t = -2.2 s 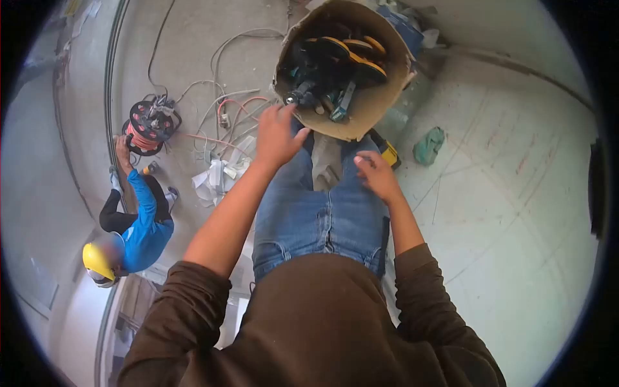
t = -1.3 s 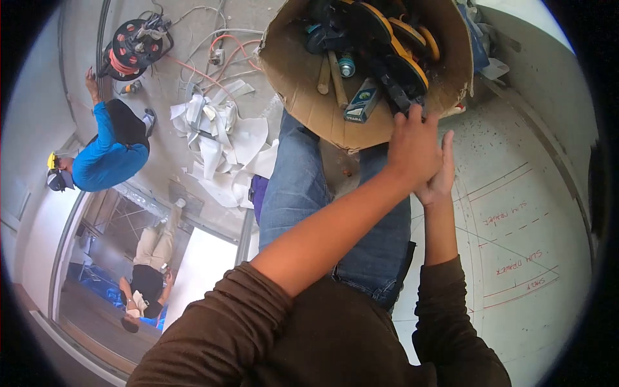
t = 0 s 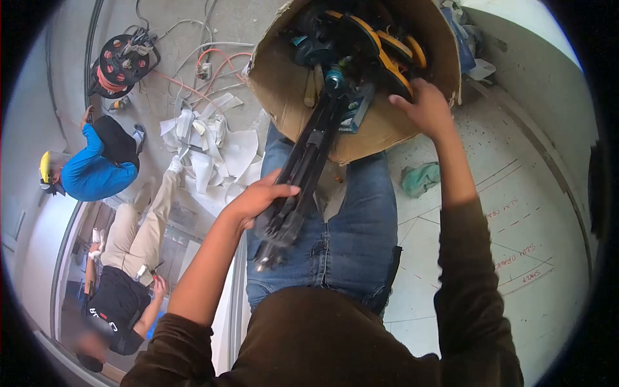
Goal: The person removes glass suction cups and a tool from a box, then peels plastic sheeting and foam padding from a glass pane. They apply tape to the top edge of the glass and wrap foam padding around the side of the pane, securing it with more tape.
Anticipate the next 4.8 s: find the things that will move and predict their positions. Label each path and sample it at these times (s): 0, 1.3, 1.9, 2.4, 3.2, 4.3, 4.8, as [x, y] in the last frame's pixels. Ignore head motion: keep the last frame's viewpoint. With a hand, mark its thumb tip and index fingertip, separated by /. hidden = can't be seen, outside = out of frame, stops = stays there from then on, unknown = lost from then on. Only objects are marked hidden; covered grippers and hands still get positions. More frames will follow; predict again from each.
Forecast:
black folded Bosch tripod: [303, 169] [300, 178] [244, 192] [256, 154] [262, 99] [265, 103] [276, 98]
yellow triple suction cup lifter: [375, 53] [308, 184] [220, 234] [217, 187] [232, 155] [222, 151] [229, 154]
yellow triple suction cup lifter: [395, 46] [395, 46] [372, 148] [335, 222] [337, 171] stops
orange T-handle socket wrench: hidden hidden [344, 67] [344, 67] [350, 69] [399, 79] [399, 79]
left hand: [296, 188]/[298, 178] [272, 225]/[275, 205] [186, 285]/[189, 254] [199, 258]/[194, 226] [217, 224]/[204, 190] [218, 223]/[198, 194] [227, 212]/[206, 187]
right hand: [395, 99]/[412, 86] [358, 154]/[374, 134] [415, 214]/[408, 167] [375, 278]/[364, 245] [351, 87]/[361, 81] [344, 79]/[346, 79] [332, 92]/[335, 89]

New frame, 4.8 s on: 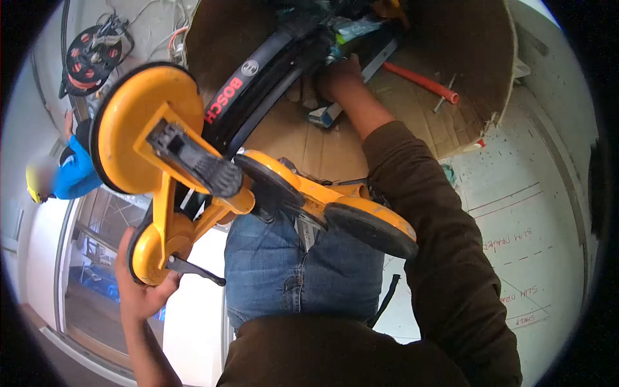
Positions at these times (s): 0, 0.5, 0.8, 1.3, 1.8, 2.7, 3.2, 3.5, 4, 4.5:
black folded Bosch tripod: [239, 102] [221, 125] [237, 115] [215, 151] [208, 151] [244, 168] [227, 169] [228, 158] [244, 131] [252, 120]
yellow triple suction cup lifter: [182, 184] [178, 224] [185, 218] [204, 227] [206, 222] [251, 204] [240, 187] [236, 185] [264, 181] [262, 163]
yellow suction cup lifter: [390, 10] [390, 10] [390, 10] [390, 10] [390, 10] [390, 10] outside [393, 31] [283, 270] [262, 268]
grey and black triple suction cup lifter: hidden [353, 31] [342, 35] [361, 122] [338, 183] [328, 267] stops
left hand: [178, 273]/[153, 238] [194, 289]/[171, 258] [188, 290]/[164, 257] [177, 291]/[172, 269] [167, 302]/[158, 265] [222, 257]/[215, 237] [221, 246]/[216, 214] [216, 241]/[214, 224] [220, 221]/[216, 211] [220, 233]/[212, 205]
right hand: [325, 81]/[329, 75] [321, 28]/[319, 14] [325, 40]/[328, 29] [351, 190]/[335, 149] [310, 271]/[306, 198] [363, 374]/[347, 351] [315, 22]/outside [397, 70]/[400, 4] outside/[265, 363] [301, 353]/[274, 339]

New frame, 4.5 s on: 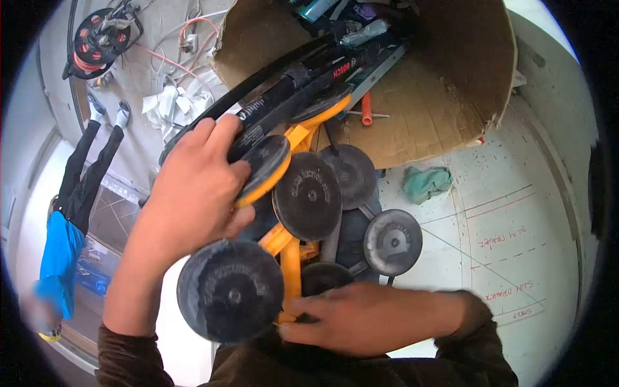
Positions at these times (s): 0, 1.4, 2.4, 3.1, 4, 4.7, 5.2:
black folded Bosch tripod: [282, 97] [262, 90] [258, 98] [259, 83] [259, 84] [274, 72] [287, 68]
yellow triple suction cup lifter: [288, 140] [288, 115] [284, 143] [285, 121] [285, 119] [301, 102] [310, 107]
yellow suction cup lifter: [279, 252] [359, 13] stops
left hand: [238, 211]/[232, 180] [256, 180]/[253, 145] [264, 196]/[248, 162] [267, 181]/[251, 146] [263, 180]/[252, 142] [277, 166]/[262, 134] [283, 176]/[268, 142]
right hand: [323, 340]/[293, 327] [350, 13]/[352, 11] [336, 22]/[333, 23] [331, 18]/[327, 20] [334, 13]/[330, 15] outside outside

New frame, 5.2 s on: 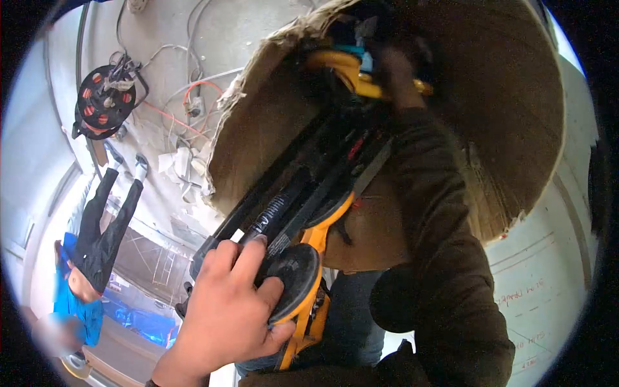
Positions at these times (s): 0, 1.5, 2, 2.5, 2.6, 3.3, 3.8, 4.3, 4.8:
black folded Bosch tripod: [282, 198] [316, 188] [322, 184] [339, 176] [336, 172] [298, 185] [127, 318] [256, 296] [256, 296]
yellow triple suction cup lifter: [309, 247] [294, 222] [298, 220] [290, 218] [288, 218] [327, 203] [387, 46] [424, 73] [424, 73]
yellow triple suction cup lifter: [308, 327] [308, 327] [308, 327] [308, 327] [308, 327] [308, 327] [308, 327] [319, 321] [320, 306]
long teal and white carton: [372, 164] [372, 164] [372, 164] [372, 164] [374, 163] [391, 150] [512, 320] outside outside
crumpled white cloth: hidden [312, 120] [342, 49] [341, 48] [334, 53] [281, 88] [281, 88] [281, 88] hidden
left hand: [283, 325]/[267, 292] [303, 277]/[288, 243] [307, 274]/[293, 235] [313, 278]/[299, 241] [303, 274]/[303, 230] [321, 253]/[289, 228] [437, 356]/[220, 29] [328, 306]/[293, 273] [319, 334]/[306, 297]
right hand: [367, 38]/[383, 29] [311, 90]/[308, 74] [371, 63]/[376, 54] [317, 42]/[324, 34] [310, 38]/[317, 31] [386, 113]/[391, 121] [470, 114]/[427, 102] [364, 166]/[368, 162] [368, 154]/[379, 157]

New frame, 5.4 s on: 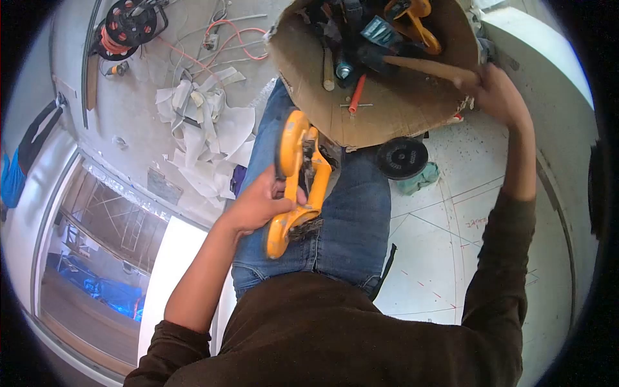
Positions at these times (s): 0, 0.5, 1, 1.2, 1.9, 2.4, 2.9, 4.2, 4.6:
yellow triple suction cup lifter: [298, 184] [266, 190] [269, 196] [257, 189] [354, 69] [354, 69] [354, 69] hidden hidden
grey and black triple suction cup lifter: [399, 158] [399, 158] [403, 162] [402, 166] [491, 292] [461, 269] [357, 341] hidden hidden
wooden-handled mallet: [416, 65] [458, 86] [434, 63] [434, 63] [434, 63] hidden hidden hidden hidden
left hand: [293, 206]/[299, 174] [254, 220]/[261, 203] [260, 224]/[267, 209] [260, 223]/[266, 206] [344, 169]/[321, 128] outside unknown
right hand: [458, 82]/[475, 82] [493, 118]/[508, 119] [397, 151]/[442, 136] [407, 168]/[425, 150] [471, 325]/[492, 298] [460, 276]/[486, 236] [413, 314]/[457, 278] [314, 153]/[341, 116] unknown

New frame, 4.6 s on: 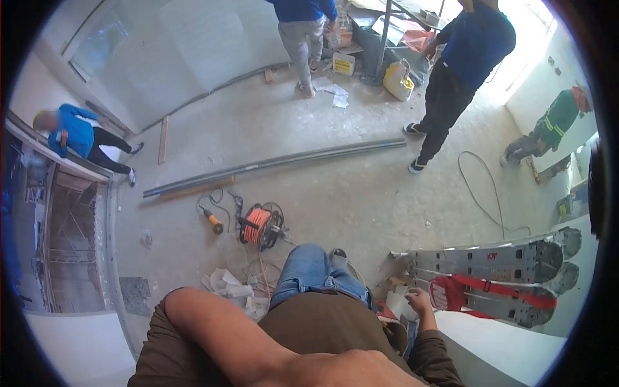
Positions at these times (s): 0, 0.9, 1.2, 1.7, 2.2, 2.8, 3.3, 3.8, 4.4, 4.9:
left hand: [330, 374]/outside outside outside outside outside outside outside outside outside outside
right hand: [404, 296]/[408, 292] [382, 120]/[386, 120] [379, 131]/[382, 131] [357, 60]/[355, 61] [310, 70]/[305, 73] [327, 63]/[325, 63] [293, 53]/[296, 53] [313, 89]/[318, 94] [276, 70]/[283, 76] [241, 105]/[240, 111]

